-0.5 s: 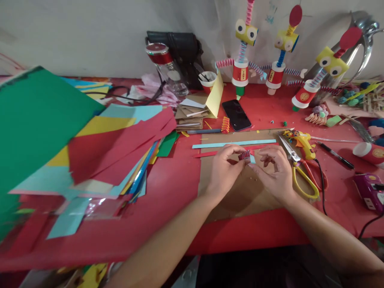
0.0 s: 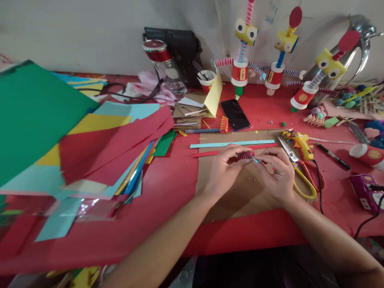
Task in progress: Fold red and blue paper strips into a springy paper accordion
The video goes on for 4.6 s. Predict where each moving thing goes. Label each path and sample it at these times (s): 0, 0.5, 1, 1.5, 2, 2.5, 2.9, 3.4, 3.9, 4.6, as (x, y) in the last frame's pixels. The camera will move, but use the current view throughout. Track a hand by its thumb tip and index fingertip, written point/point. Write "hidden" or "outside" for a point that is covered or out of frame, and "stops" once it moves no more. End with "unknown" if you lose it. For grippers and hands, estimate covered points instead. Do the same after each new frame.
red and blue paper accordion: (245, 155) (242, 155) (245, 157) (247, 160) (244, 157) (242, 156) (241, 145) (246, 151) (251, 157) (250, 161)
left hand: (253, 158)/(256, 152) (249, 158)/(252, 154) (246, 160)/(253, 155) (248, 161)/(257, 161) (249, 159)/(253, 153) (248, 158)/(251, 151) (240, 146)/(240, 141) (250, 156)/(246, 150) (255, 163)/(252, 153) (254, 160)/(250, 155)
right hand: (256, 161)/(251, 159) (256, 164)/(248, 162) (256, 160)/(251, 162) (256, 159)/(257, 162) (258, 160)/(248, 158) (259, 168)/(244, 158) (263, 151)/(260, 149) (267, 147)/(269, 166) (260, 154)/(257, 155) (256, 157)/(251, 159)

